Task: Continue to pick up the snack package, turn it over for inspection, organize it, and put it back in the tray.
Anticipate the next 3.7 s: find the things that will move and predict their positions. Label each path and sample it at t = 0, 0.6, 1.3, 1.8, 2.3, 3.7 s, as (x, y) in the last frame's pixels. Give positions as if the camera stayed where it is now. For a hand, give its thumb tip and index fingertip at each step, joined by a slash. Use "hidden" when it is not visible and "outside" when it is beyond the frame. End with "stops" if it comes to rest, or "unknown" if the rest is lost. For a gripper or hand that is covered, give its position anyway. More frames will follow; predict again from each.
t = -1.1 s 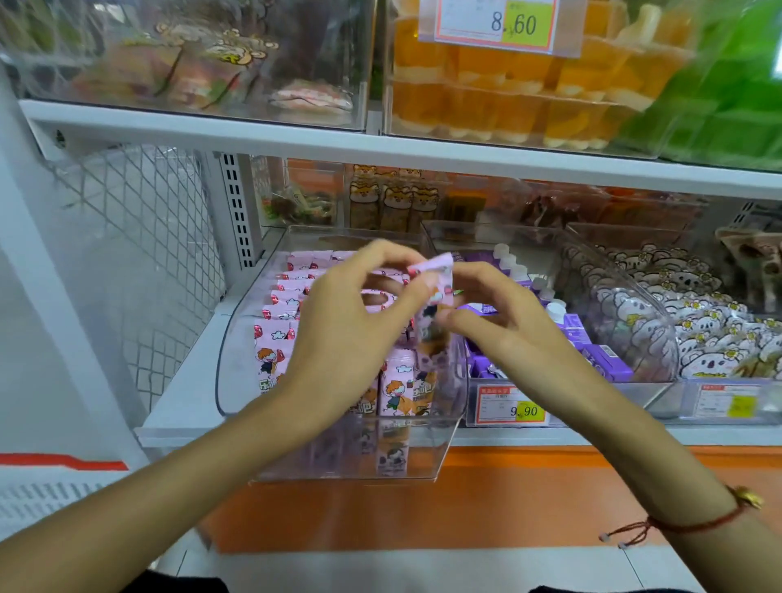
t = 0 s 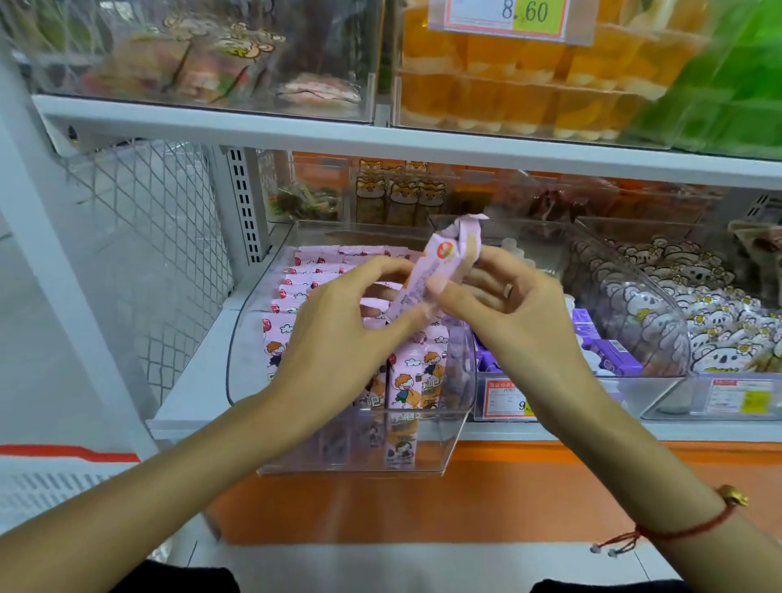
pink cartoon snack package: (434, 271) (431, 310) (445, 293) (474, 311) (435, 364) hidden
clear plastic tray of pink snacks: (354, 348) (354, 348) (354, 348) (354, 348) (354, 348) (294, 302)
left hand: (436, 302)/(430, 264) (427, 284)/(434, 312) (456, 326)/(434, 274) (421, 376)/(429, 339) (413, 374)/(415, 336) (199, 220)/(213, 247)
right hand: (433, 280)/(432, 250) (439, 271)/(440, 274) (428, 263)/(453, 269) (473, 300)/(456, 266) (435, 335)/(420, 308) (413, 245)/(413, 257)

